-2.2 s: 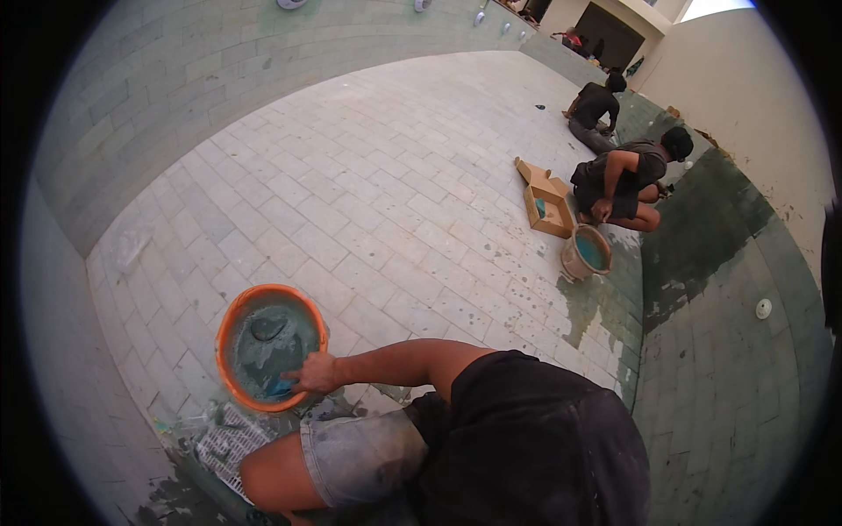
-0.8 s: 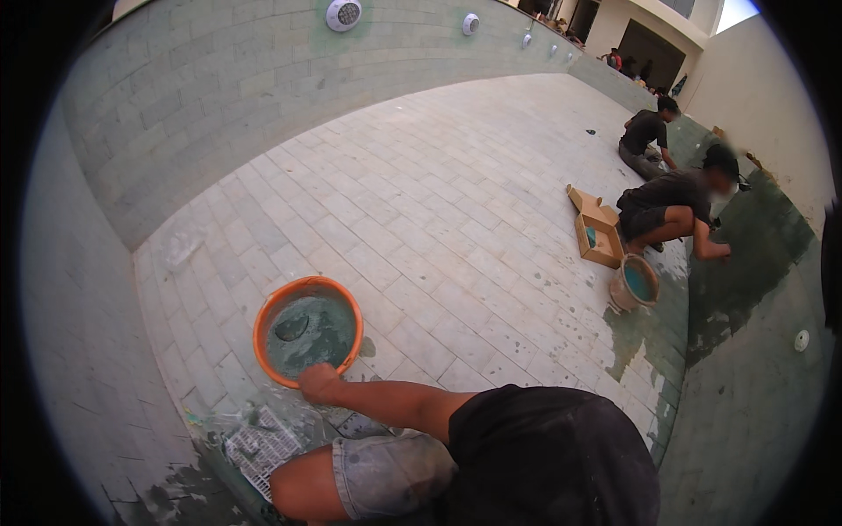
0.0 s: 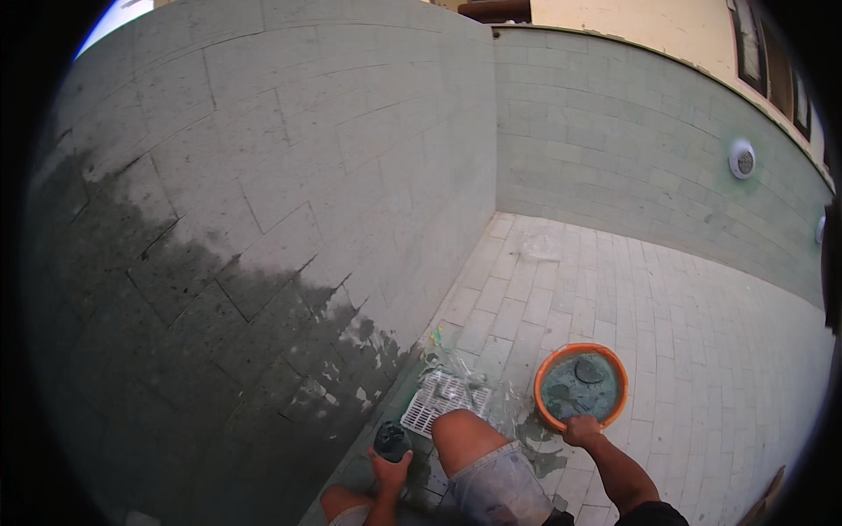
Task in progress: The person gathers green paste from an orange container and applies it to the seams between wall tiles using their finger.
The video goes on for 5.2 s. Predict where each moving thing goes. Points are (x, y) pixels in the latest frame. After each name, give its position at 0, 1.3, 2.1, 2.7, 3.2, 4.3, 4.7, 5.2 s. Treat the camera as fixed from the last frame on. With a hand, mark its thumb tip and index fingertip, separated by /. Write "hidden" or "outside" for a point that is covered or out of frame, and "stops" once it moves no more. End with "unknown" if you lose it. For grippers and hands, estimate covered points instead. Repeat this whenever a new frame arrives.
small plastic cup of green paste: (391, 442) (359, 468) (356, 476) (381, 467) (390, 485) (383, 483) (369, 481) (357, 481)
left hand: (405, 454)/(370, 444) (331, 474)/(351, 465) (323, 470)/(344, 459) (347, 464)/(372, 451) (366, 465)/(382, 463) (384, 464)/(388, 469) (371, 465)/(371, 479) (361, 477)/(353, 492)
right hand: (565, 433)/(562, 429) (577, 431)/(583, 422) (579, 392)/(574, 384) (546, 442)/(549, 429) (413, 501)/(409, 494) (403, 508)/(398, 495) stops

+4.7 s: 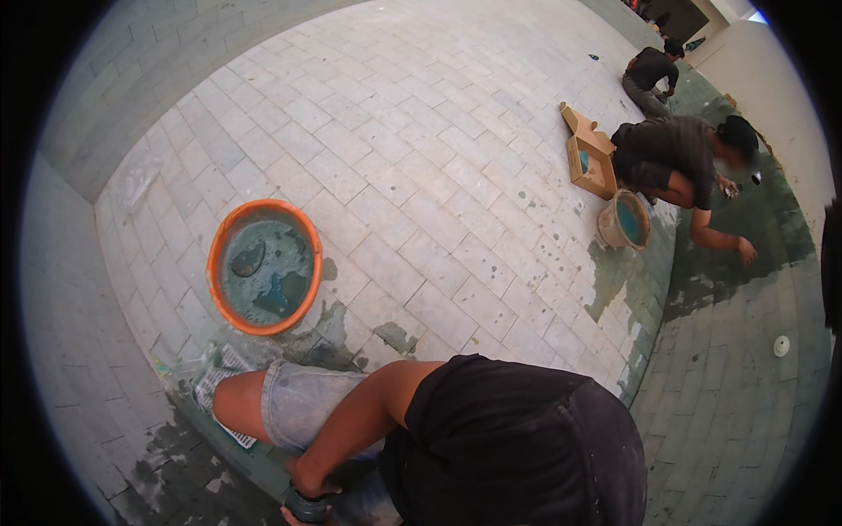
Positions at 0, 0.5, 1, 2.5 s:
small plastic cup of green paste: (307, 504) (309, 505) (308, 503) (328, 419)
left hand: (286, 504)/(305, 495) (304, 503)/(322, 508) (308, 505)/(322, 507) (312, 437)/(324, 426)
right hand: (338, 485)/(324, 483) (337, 489)/(323, 487) (340, 489)/(326, 488) (285, 487)/(263, 486)

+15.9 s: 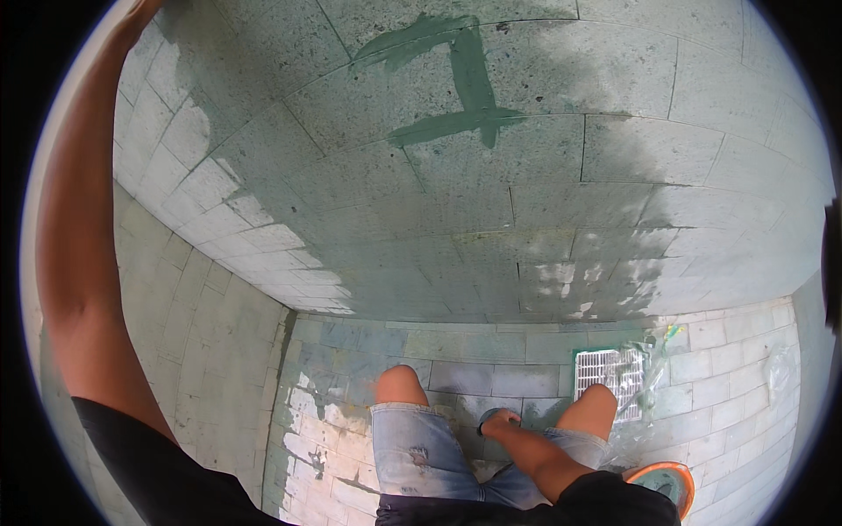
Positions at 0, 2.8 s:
right hand: (493, 436)/(499, 433) (389, 133)/(403, 48)

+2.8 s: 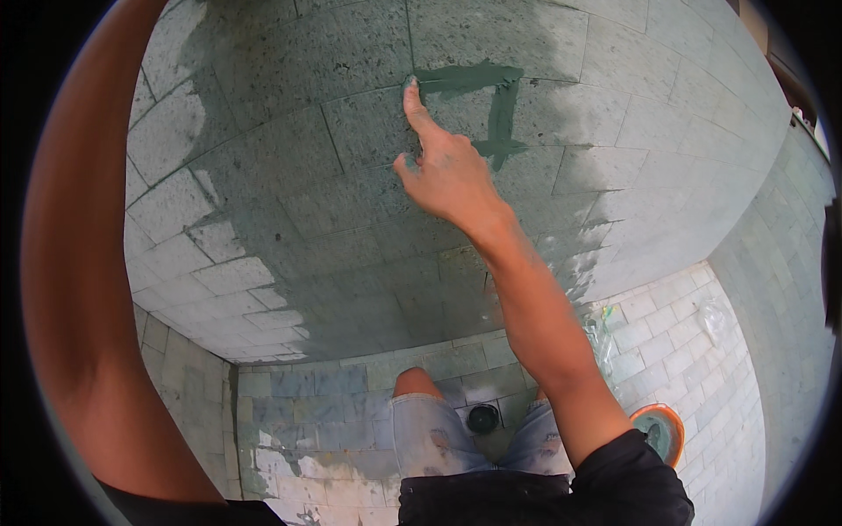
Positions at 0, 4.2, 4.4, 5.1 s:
right hand: (400, 164)/(421, 88) (495, 434)/(494, 414) (488, 434)/(490, 415) (486, 417)/(499, 410)

